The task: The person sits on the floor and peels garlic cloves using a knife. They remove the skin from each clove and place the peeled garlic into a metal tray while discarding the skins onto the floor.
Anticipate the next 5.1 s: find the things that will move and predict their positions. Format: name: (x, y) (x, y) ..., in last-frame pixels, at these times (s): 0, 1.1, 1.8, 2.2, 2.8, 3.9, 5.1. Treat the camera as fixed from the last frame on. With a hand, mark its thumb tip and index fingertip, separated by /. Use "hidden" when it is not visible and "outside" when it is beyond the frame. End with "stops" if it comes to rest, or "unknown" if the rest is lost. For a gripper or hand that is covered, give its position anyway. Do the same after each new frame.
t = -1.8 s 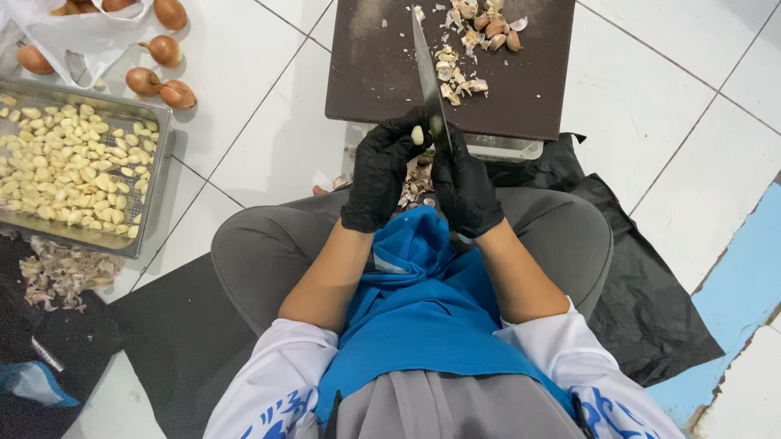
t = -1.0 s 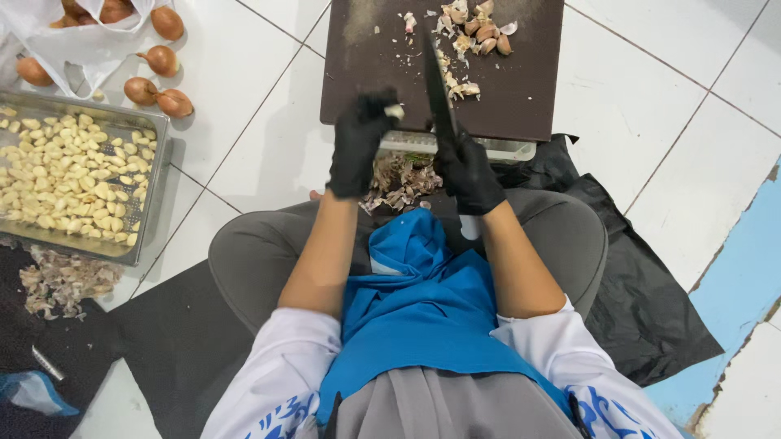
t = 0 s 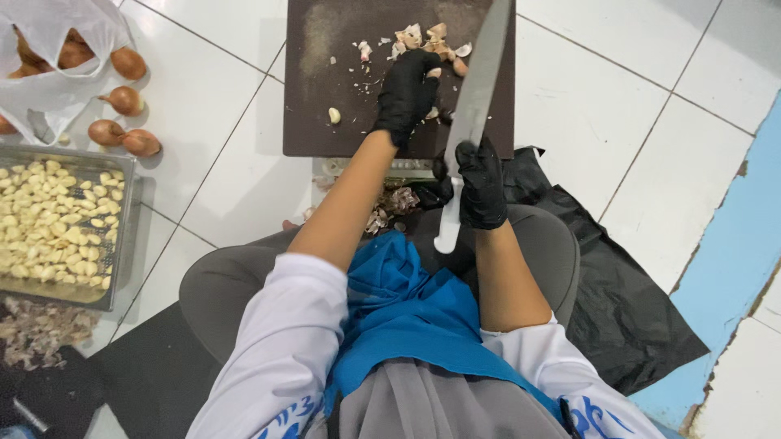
large knife with white handle: (470, 119) (389, 144) (404, 138) (407, 140) (381, 137) (381, 144) (394, 154)
garlic clove: (434, 73) (363, 188) (375, 181) (362, 170) (360, 168) (370, 183) (319, 125)
left hand: (437, 77)/(438, 60) (371, 185)/(371, 170) (380, 187)/(382, 163) (370, 176)/(364, 149) (370, 178)/(369, 152) (375, 188)/(372, 167) (322, 134)/(324, 129)
right hand: (463, 144)/(468, 122) (387, 184)/(387, 157) (398, 170)/(402, 164) (403, 169)/(398, 176) (384, 185)/(389, 157) (384, 193)/(386, 161) (393, 173)/(391, 172)

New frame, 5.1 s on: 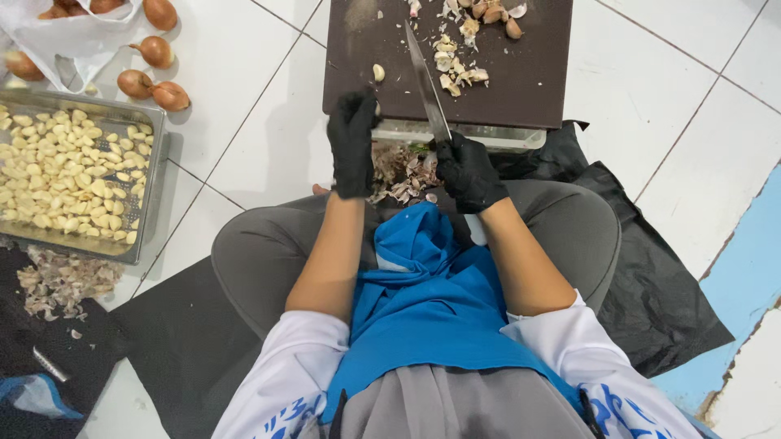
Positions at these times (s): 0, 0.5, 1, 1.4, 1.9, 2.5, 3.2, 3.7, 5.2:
large knife with white handle: (439, 126) (542, 92) (553, 96) (447, 106) (425, 131) (467, 111) (474, 108) (436, 117) (436, 116)
garlic clove: (371, 88) (380, 81) (388, 75) stops
garlic clove: hidden hidden (512, 49) (436, 119) (426, 153) (442, 142) (431, 145) (418, 127) (422, 133)
left hand: (369, 100)/(370, 95) (424, 31)/(423, 15) (510, 43)/(514, 44) (435, 124)/(438, 108) (419, 144)/(426, 142) (434, 143)/(441, 133) (438, 152)/(445, 133) (419, 141)/(417, 106) (417, 138)/(423, 119)
right hand: (438, 145)/(434, 145) (526, 112)/(512, 101) (535, 108)/(533, 87) (451, 155)/(456, 117) (434, 159)/(437, 125) (461, 129)/(453, 142) (460, 132)/(454, 139) (441, 160)/(441, 130) (435, 152)/(432, 131)

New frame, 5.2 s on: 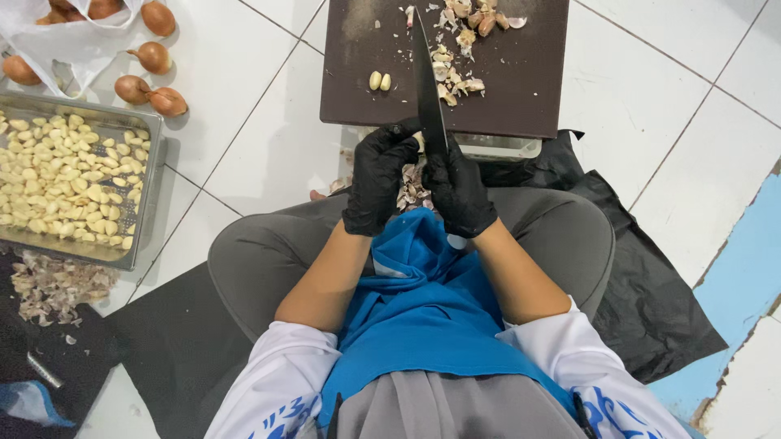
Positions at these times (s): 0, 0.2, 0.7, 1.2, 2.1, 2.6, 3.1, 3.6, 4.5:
large knife with white handle: (432, 122) (436, 123) (446, 117) (446, 110) (447, 119) (434, 117) (442, 113) (428, 119) (423, 120)
left hand: (413, 143)/(420, 125) (407, 140)/(419, 128) (414, 143)/(425, 128) (422, 149)/(426, 128) (416, 149)/(419, 118) (416, 144)/(416, 126) (426, 144)/(428, 119) (411, 138)/(408, 121) (410, 145)/(406, 111)
right hand: (432, 157)/(429, 137) (432, 155)/(426, 132) (438, 147)/(432, 138) (442, 146)/(444, 126) (454, 147)/(454, 134) (434, 165)/(442, 126) (441, 156)/(450, 119) (432, 172)/(439, 132) (435, 163)/(436, 121)

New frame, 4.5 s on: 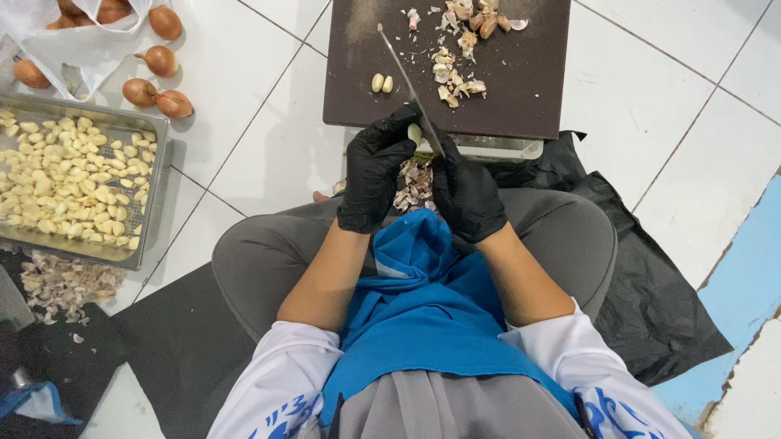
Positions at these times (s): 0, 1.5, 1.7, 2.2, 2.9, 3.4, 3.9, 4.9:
large knife with white handle: (425, 122) (547, 118) (540, 103) (438, 110) (420, 127) (429, 128) (459, 117) (457, 124)
garlic clove: (415, 133) (370, 74) stops
garlic clove: hidden hidden (489, 43) (419, 135) (419, 154) (416, 170) (412, 144) (426, 151)
left hand: (412, 146)/(408, 113) (503, 37)/(504, 35) (490, 44)/(491, 38) (422, 137)/(426, 127) (428, 163)/(421, 144) (428, 168)/(425, 149) (416, 153)/(411, 133) (422, 156)/(422, 141)
right hand: (437, 165)/(437, 123) (539, 135)/(531, 113) (528, 134)/(523, 103) (447, 158)/(441, 129) (438, 171)/(424, 144) (431, 167)/(432, 149) (455, 138)/(445, 156) (450, 142)/(440, 157)

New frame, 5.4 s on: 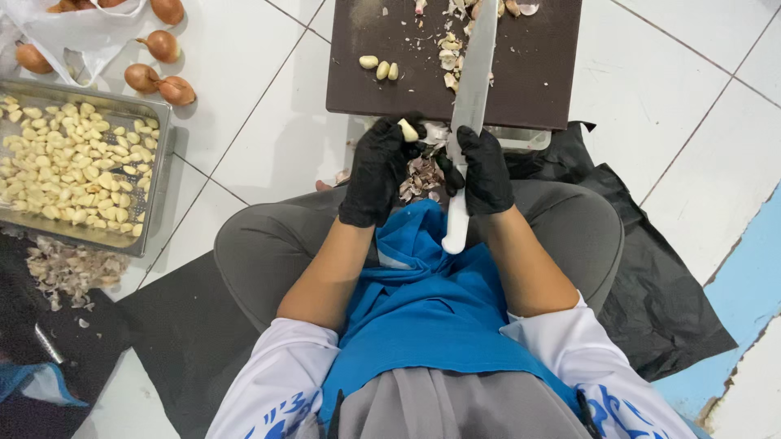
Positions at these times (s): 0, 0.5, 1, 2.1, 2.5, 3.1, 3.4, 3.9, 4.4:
large knife with white handle: (467, 116) (423, 119) (421, 115) (439, 114) (466, 100) (519, 87) (562, 85) (534, 86) (444, 101)
garlic clove: (382, 71) (382, 71) (382, 71) (275, 76) (251, 77) hidden hidden hidden hidden
garlic clove: (393, 71) (393, 71) (393, 71) (277, 76) (251, 77) hidden hidden hidden hidden
garlic clove: (369, 62) (369, 62) (369, 62) (272, 71) (249, 73) hidden hidden hidden hidden
garlic clove: (408, 130) (410, 131) (414, 132) (285, 88) (251, 77) hidden hidden hidden hidden
garlic clove: hidden hidden hidden hidden hidden hidden outside outside (419, 130)
left hand: (399, 128)/(412, 114) (415, 140)/(412, 120) (407, 139)/(412, 112) (399, 64)/(385, 55) (240, 51)/(248, 49) outside outside outside (420, 134)/(422, 110)
right hand: (463, 126)/(450, 141) (433, 162)/(432, 134) (428, 159)/(431, 124) (438, 141)/(431, 136) (458, 129)/(450, 129) (505, 114)/(488, 111) (541, 112)/(520, 110) (517, 121)/(499, 114) (448, 155)/(454, 113)

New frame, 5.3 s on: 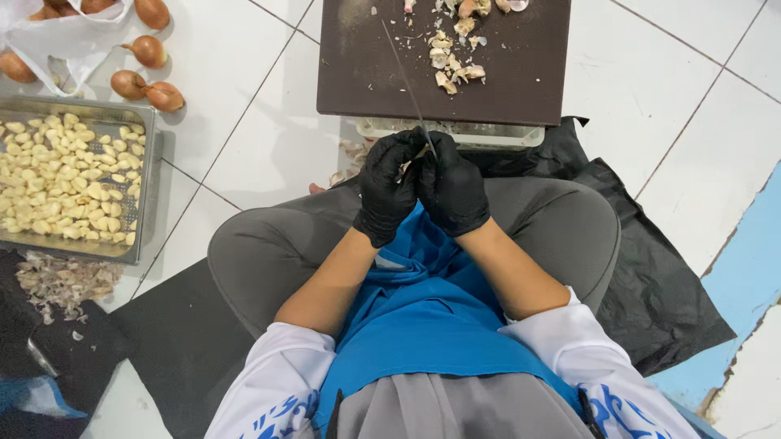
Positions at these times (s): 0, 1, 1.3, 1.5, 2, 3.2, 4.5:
large knife with white handle: (422, 122) (423, 108) (431, 111) (429, 109) (431, 107) (453, 114) (417, 116)
garlic clove: (406, 165) (411, 133) (413, 137) (411, 138) (402, 131) (422, 148) (403, 139)
left hand: (417, 158)/(418, 139) (409, 145)/(404, 115) (414, 149)/(410, 119) (413, 147)/(410, 120) (408, 143)/(400, 111) (415, 155)/(420, 133) (411, 146)/(405, 126)
right hand: (425, 160)/(426, 136) (427, 153)/(423, 132) (427, 150)/(427, 129) (429, 151)/(430, 125) (437, 149)/(442, 123) (449, 135)/(441, 148) (427, 161)/(424, 134)

